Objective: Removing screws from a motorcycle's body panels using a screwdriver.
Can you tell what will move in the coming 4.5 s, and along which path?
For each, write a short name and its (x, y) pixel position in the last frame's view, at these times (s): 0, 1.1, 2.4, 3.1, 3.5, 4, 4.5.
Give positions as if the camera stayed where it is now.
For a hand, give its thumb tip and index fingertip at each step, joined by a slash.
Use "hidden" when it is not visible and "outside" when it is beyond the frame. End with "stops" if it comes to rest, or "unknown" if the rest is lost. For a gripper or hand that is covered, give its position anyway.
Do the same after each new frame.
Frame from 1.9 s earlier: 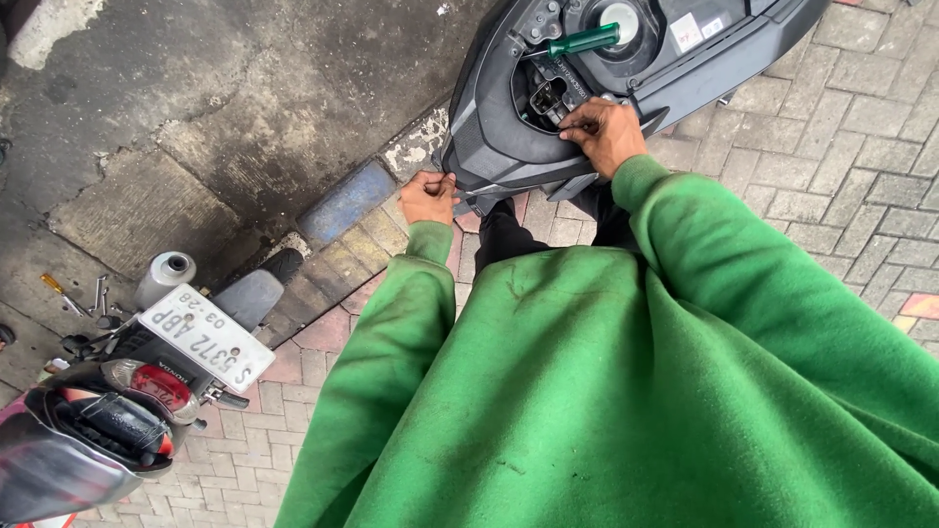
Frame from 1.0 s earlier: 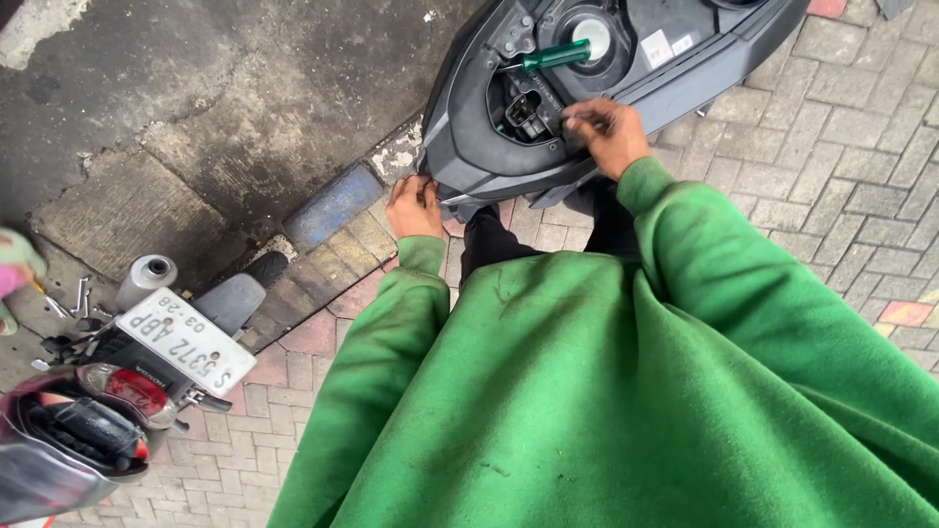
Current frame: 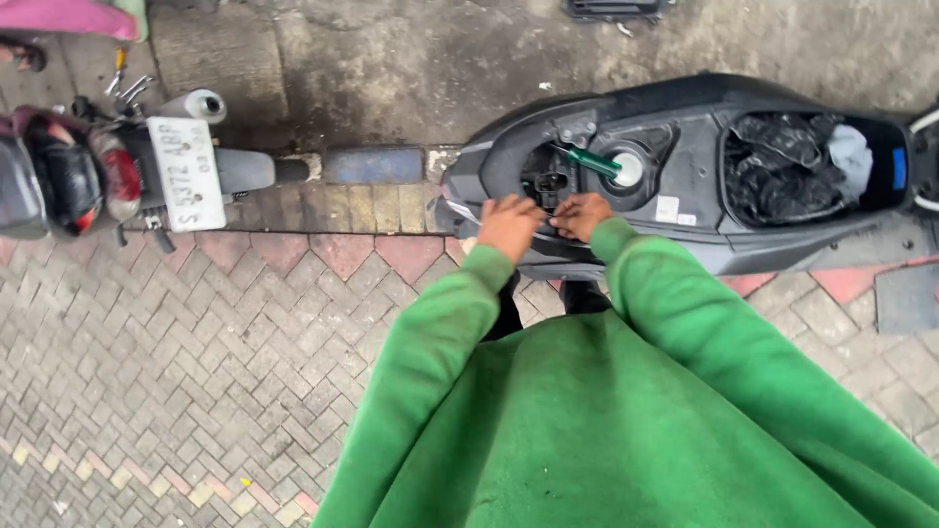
left hand: (540, 221)/(542, 218) (546, 220)/(546, 224) (542, 220)/(546, 219) (567, 229)/(576, 215) (555, 203)/(551, 168) (533, 185)/(532, 148) (530, 192)/(531, 143)
right hand: (553, 225)/(553, 218) (556, 221)/(556, 217) (560, 222)/(561, 212) (577, 230)/(577, 224) (563, 191)/(563, 187) (569, 148)/(569, 141) (550, 133)/(547, 128)

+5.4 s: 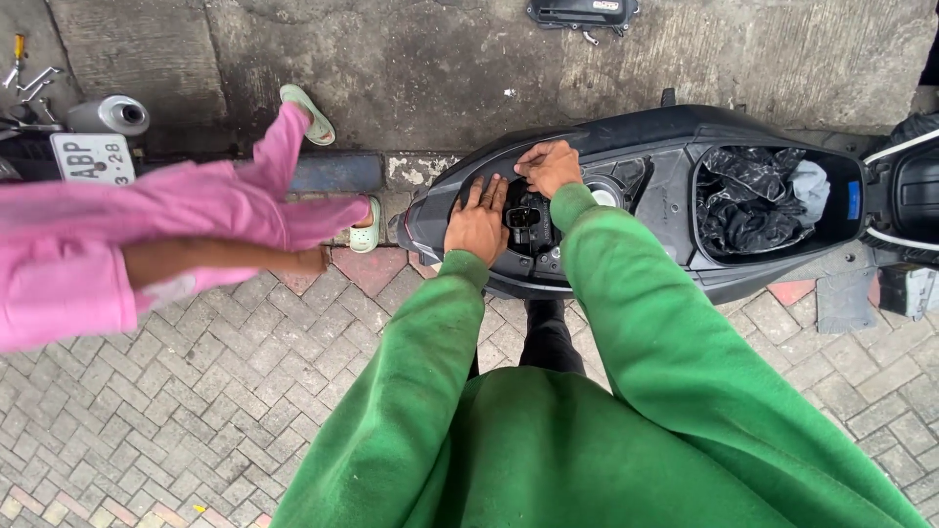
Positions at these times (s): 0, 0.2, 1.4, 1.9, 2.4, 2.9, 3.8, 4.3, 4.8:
green-handled screwdriver: (555, 188) (555, 188) (596, 174) (583, 169) (581, 153) (561, 147) (559, 147) (565, 134) (559, 150)
left hand: (502, 231)/(503, 180) (503, 229)/(504, 178) (494, 222)/(512, 176) (497, 224)/(517, 176) (498, 223)/(517, 176) (519, 223)/(515, 171) (539, 185)/(527, 146) (557, 160)/(560, 133) (433, 206)/(419, 202)
right hand: (516, 167)/(518, 163) (532, 150)/(534, 152) (614, 183)/(613, 175) (591, 175)/(594, 168) (592, 137)/(598, 146) (552, 157)/(544, 140) (545, 120)/(592, 129) (565, 137)/(577, 121) (558, 144)/(581, 140)

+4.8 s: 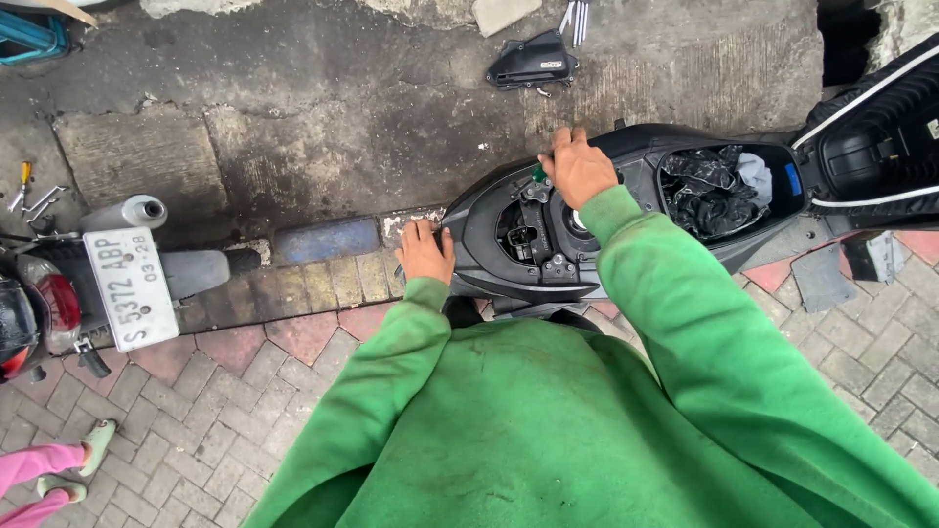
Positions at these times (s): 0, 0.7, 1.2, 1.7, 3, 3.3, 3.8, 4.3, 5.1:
green-handled screwdriver: (541, 173) (550, 175) (532, 161) (535, 170) (526, 173) (523, 172) (525, 173) (521, 176) (528, 178)
left hand: (446, 232)/(433, 231) (428, 260)/(426, 251) (441, 270)/(434, 259) (430, 254)/(424, 254) (419, 236)/(424, 238) (421, 236)/(426, 237) (421, 243)/(426, 238) (419, 254)/(418, 236) (423, 257)/(423, 231)
right hand: (543, 161)/(561, 154) (553, 183)/(559, 159) (516, 158)/(545, 140) (532, 172)/(544, 149) (520, 170)/(547, 136) (517, 162)/(542, 135) (525, 168)/(546, 139) (518, 171)/(545, 144) (534, 187)/(545, 170)

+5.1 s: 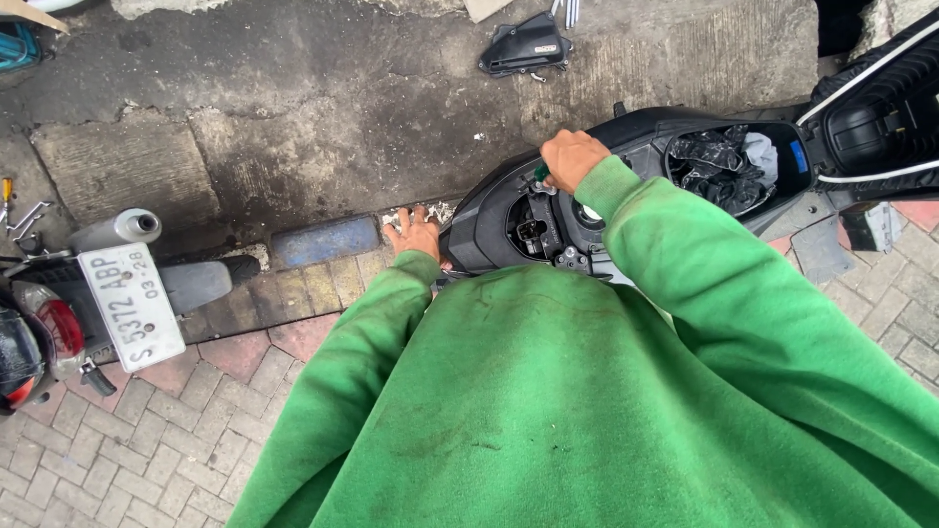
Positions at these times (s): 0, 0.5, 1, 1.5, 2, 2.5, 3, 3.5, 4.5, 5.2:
green-handled screwdriver: (541, 173) (542, 182) (541, 185) (537, 183) (550, 181) (541, 178) (543, 172) (552, 172) (696, 261) (579, 332)
left hand: (434, 259)/(432, 232) (439, 266)/(434, 232) (516, 204)/(508, 201) (516, 200)/(513, 208) (515, 200)/(510, 205) (500, 218)/(496, 202) (484, 211)/(486, 194) (484, 210)/(488, 195) (561, 259)/(539, 257) (541, 303)/(566, 302)
right hand: (547, 182)/(557, 164) (542, 175)/(563, 155) (546, 196)/(561, 179) (539, 189)/(555, 165) (554, 171)/(584, 162) (548, 191)/(553, 173) (542, 176)/(559, 162) (555, 177)/(569, 166) (693, 254)/(683, 247) (573, 188)/(555, 200)

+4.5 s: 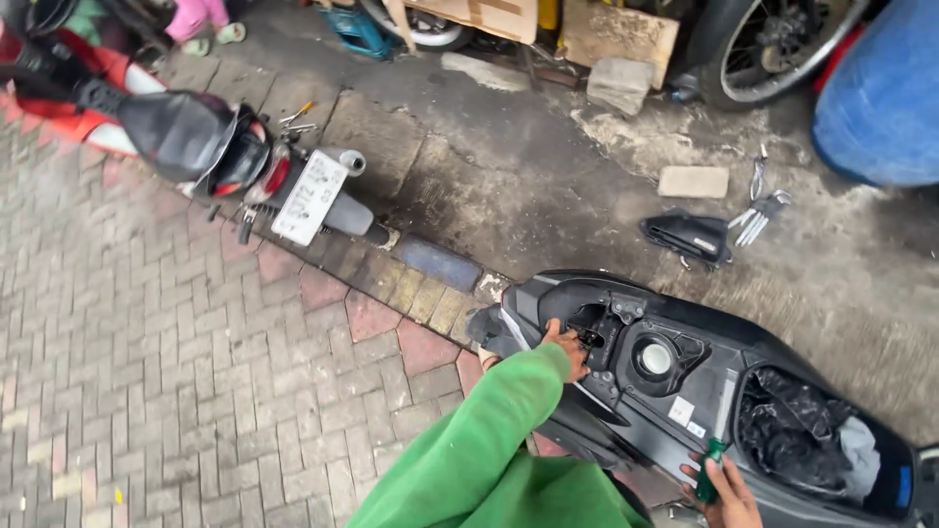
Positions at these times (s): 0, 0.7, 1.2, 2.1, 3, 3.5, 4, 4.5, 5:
green-handled screwdriver: (710, 469) (560, 421) (545, 505) (544, 480) (548, 478) (591, 413) (681, 382) (698, 402) (661, 387)
left hand: (591, 368)/(575, 359) (548, 374)/(567, 389) (540, 456)/(557, 474) (543, 435)/(557, 453) (546, 434)/(562, 450) (565, 367)/(596, 378) (596, 381)/(589, 364) (588, 369)/(601, 348) (587, 374)/(588, 359)
right hand: (710, 458)/(707, 450) (638, 321)/(619, 325) (605, 299)/(604, 297) (601, 297)/(597, 300) (599, 293)/(597, 299) (619, 428)/(603, 406) (712, 395)/(702, 403) (714, 388)/(707, 393) (665, 388)/(662, 376)

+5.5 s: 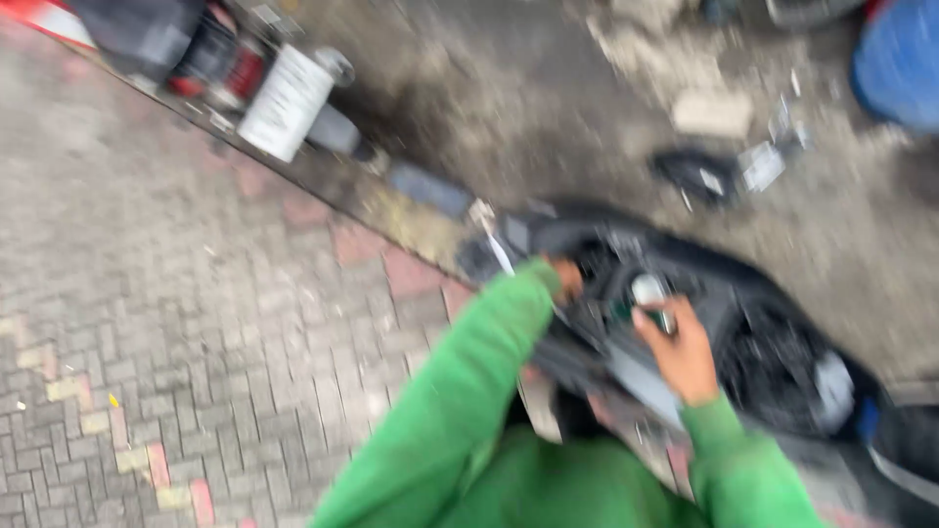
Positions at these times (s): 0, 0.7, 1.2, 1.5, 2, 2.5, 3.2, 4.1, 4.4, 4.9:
green-handled screwdriver: (634, 312) (627, 306) (625, 308) (620, 308) (621, 313) (628, 314) (625, 315) (607, 312) (604, 309) (609, 298)
right hand: (635, 315)/(641, 307) (635, 305)/(631, 296) (634, 304)/(633, 296) (630, 306)/(628, 297) (626, 316)/(625, 305) (637, 315)/(636, 303) (632, 316)/(631, 305) (601, 306)/(622, 306) (600, 318)/(604, 304) (599, 302)/(615, 280)

